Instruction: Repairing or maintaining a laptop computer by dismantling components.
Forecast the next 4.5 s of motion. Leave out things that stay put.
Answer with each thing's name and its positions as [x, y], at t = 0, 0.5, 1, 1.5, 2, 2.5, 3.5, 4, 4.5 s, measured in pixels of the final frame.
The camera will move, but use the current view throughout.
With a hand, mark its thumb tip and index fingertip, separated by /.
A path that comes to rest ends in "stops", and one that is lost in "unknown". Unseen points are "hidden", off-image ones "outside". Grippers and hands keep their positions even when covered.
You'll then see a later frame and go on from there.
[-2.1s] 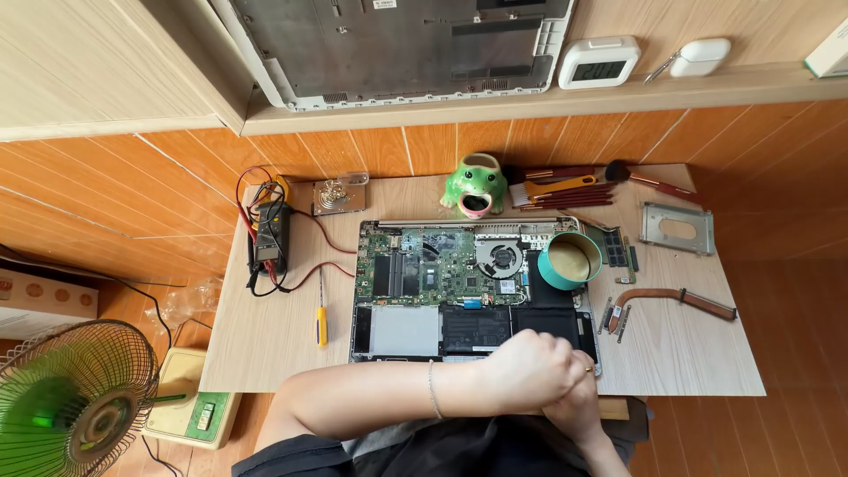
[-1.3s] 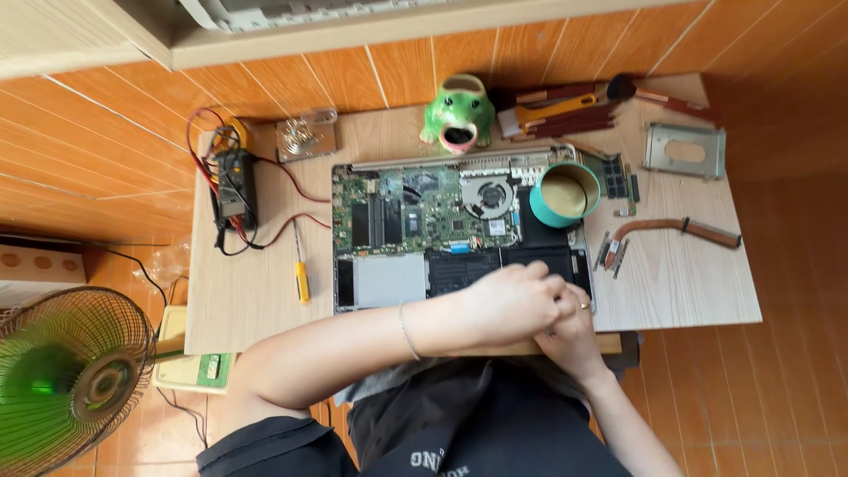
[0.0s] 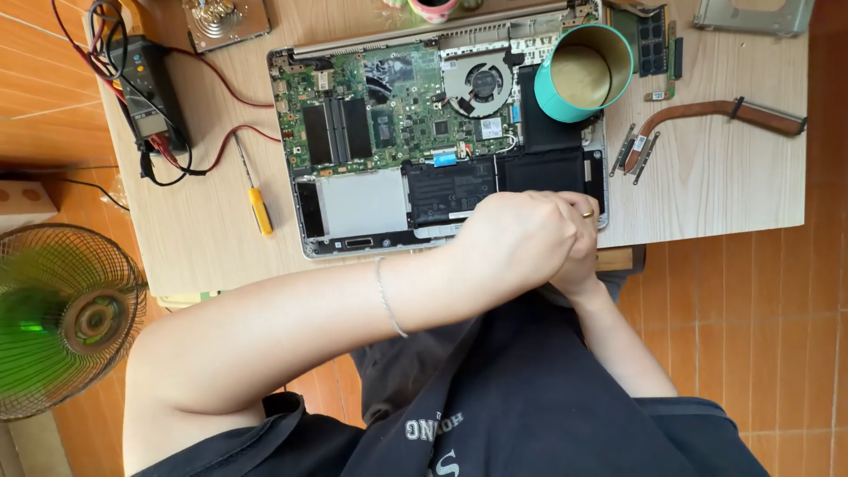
teal metal tin: [584, 73] [584, 73] [584, 73] [584, 73] [584, 73] [584, 73] [584, 101] [466, 104] [426, 119]
red and yellow screwdriver: hidden hidden hidden hidden hidden [302, 203] [291, 218] [296, 215] [300, 216]
left hand: [553, 229]/[544, 220] [553, 263]/[556, 237] [566, 227]/[561, 226] [558, 252]/[553, 244] [503, 287]/[485, 278] [325, 218]/[318, 193] [289, 227]/[300, 219] [294, 227]/[302, 220] [299, 228]/[305, 221]
right hand: [523, 226]/[535, 207] [525, 240]/[537, 223] [522, 244]/[545, 212] [533, 252]/[544, 231] [529, 270]/[535, 252] [522, 261]/[520, 245] [554, 133]/[657, 56] [454, 146]/[504, 38] [420, 160]/[437, 66]

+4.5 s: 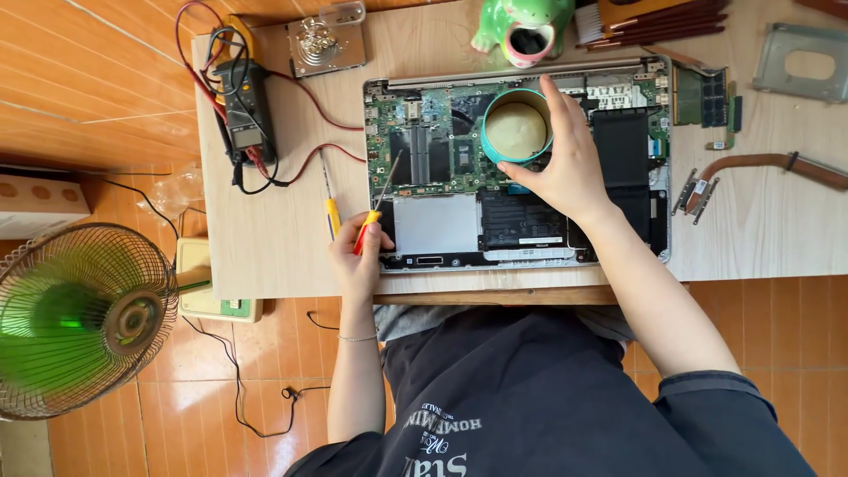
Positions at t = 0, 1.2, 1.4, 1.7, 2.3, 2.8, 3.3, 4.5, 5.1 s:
teal metal tin: [517, 129] [451, 87] [450, 87] [453, 87] [453, 87] [453, 87] [453, 87] [435, 102] [627, 162]
red and yellow screwdriver: [375, 212] [375, 203] [375, 201] [377, 196] [379, 190] [344, 204] [324, 238] [448, 150] [610, 217]
left hand: [374, 223]/[377, 217] [375, 212]/[377, 209] [376, 209]/[377, 206] [378, 205]/[377, 202] [380, 201]/[380, 197] [350, 217]/[353, 210] [326, 247]/[326, 239] [447, 143]/[443, 118] [599, 188]/[627, 173]
right hand: [502, 168]/[544, 79] [452, 127]/[457, 4] [454, 130]/[461, 22] [548, 341]/[541, 340] [594, 427]/[583, 419] [569, 332]/[554, 331] [623, 170]/[608, 165] [662, 97]/[663, 79] [739, 147]/[603, 115]

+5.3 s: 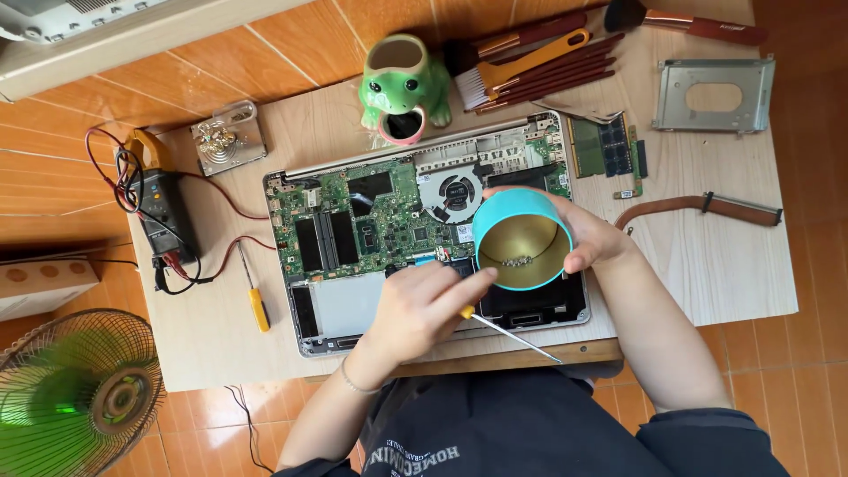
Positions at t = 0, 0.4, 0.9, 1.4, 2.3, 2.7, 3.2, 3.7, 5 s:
teal metal tin: [522, 238] [522, 232] [513, 238] [511, 240] [699, 100] [679, 94] stops
red and yellow screwdriver: [474, 315] [431, 316] [463, 297] [467, 290] [454, 273] [466, 228] [500, 169] [494, 164] [497, 163]
tiny metal screw: hidden hidden hidden hidden [539, 236] [541, 208] [571, 148] [560, 143] [558, 143]
left hand: [470, 300]/[487, 271] [419, 339]/[414, 313] [462, 320]/[446, 295] [465, 311]/[451, 289] [441, 282]/[433, 266] [449, 230]/[450, 225] [486, 165]/[487, 169] [481, 159]/[481, 165] [485, 158]/[485, 164]
right hand: [573, 271]/[493, 197] [565, 272]/[498, 178] [553, 278]/[490, 189] [552, 282]/[488, 191] [736, 99]/[718, 98] [719, 96]/[712, 102] [611, 117]/[607, 100] [595, 155]/[579, 149] [586, 158]/[568, 151]

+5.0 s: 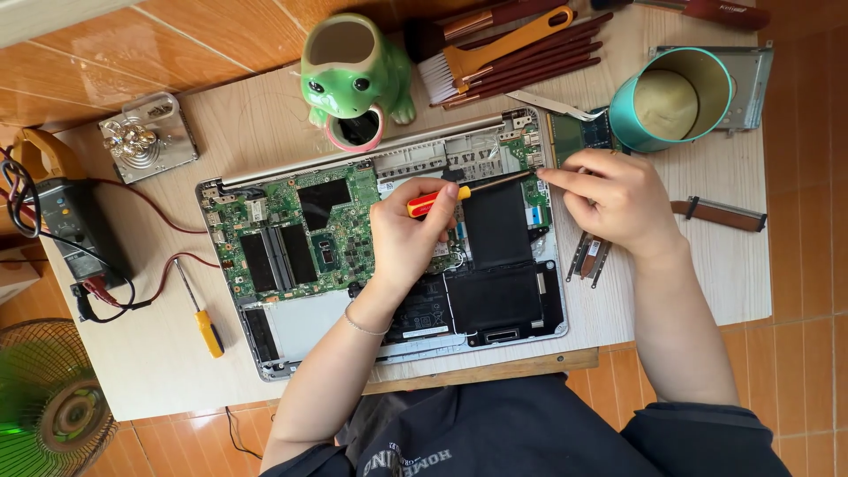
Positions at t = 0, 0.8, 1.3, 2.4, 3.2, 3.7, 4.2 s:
red and yellow screwdriver: [466, 191] [466, 190] [461, 187] [501, 194] hidden hidden hidden
left hand: [453, 188]/[454, 191] [453, 185]/[453, 190] [446, 184]/[448, 187] [511, 184]/[486, 189] [535, 196]/[533, 189] [550, 193]/[545, 193] [555, 195]/[554, 189]

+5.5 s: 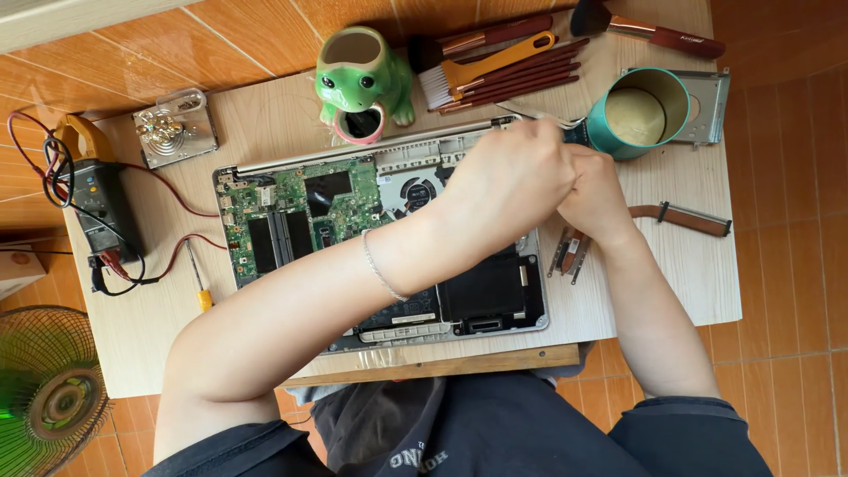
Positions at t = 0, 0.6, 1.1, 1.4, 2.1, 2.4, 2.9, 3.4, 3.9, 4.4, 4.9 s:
left hand: [536, 177]/[535, 172] [543, 165]/[539, 149] [545, 184]/[552, 170] [543, 173]/[540, 172] [564, 170]/[578, 145] [552, 180]/[571, 152] [549, 163]/[544, 164] [545, 163]/[542, 160] [539, 162]/[536, 157] [528, 157]/[526, 148] [542, 186]/[535, 188]

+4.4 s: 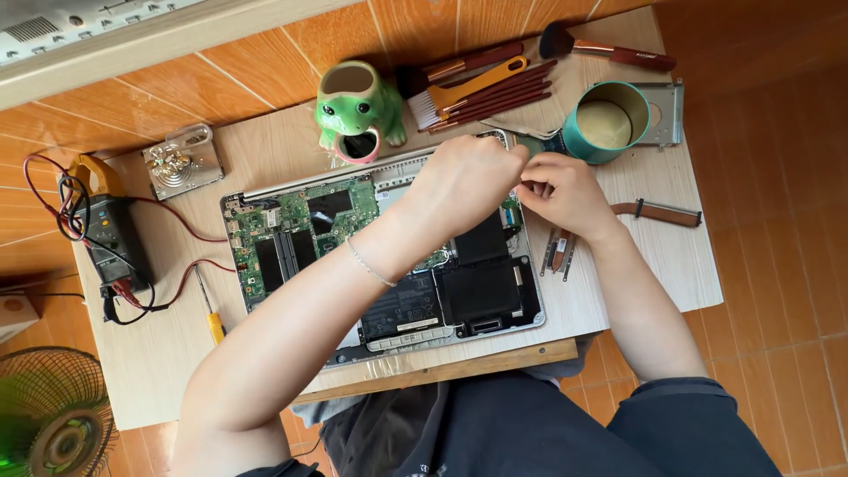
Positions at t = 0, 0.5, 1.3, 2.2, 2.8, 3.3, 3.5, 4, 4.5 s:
red and yellow screwdriver: hidden hidden hidden [350, 236] [188, 342] [188, 349] [182, 345] [186, 334] [186, 334]
yellow and blue screwdriver: [213, 314] [213, 314] [213, 314] [213, 314] [213, 314] [213, 314] [213, 314] [115, 375] [144, 368]
left hand: [505, 173]/[503, 166] [520, 199]/[514, 201] [513, 160]/[512, 153] [348, 254]/[350, 233] [206, 339]/[192, 334] [212, 344]/[203, 347] [209, 340]/[200, 340] [221, 333]/[211, 331] [239, 324]/[223, 315]
right hand: [517, 191]/[521, 180] [517, 195]/[521, 175] [517, 183]/[519, 170] [519, 180]/[507, 176] [520, 202]/[509, 183] [486, 298]/[488, 274] stops

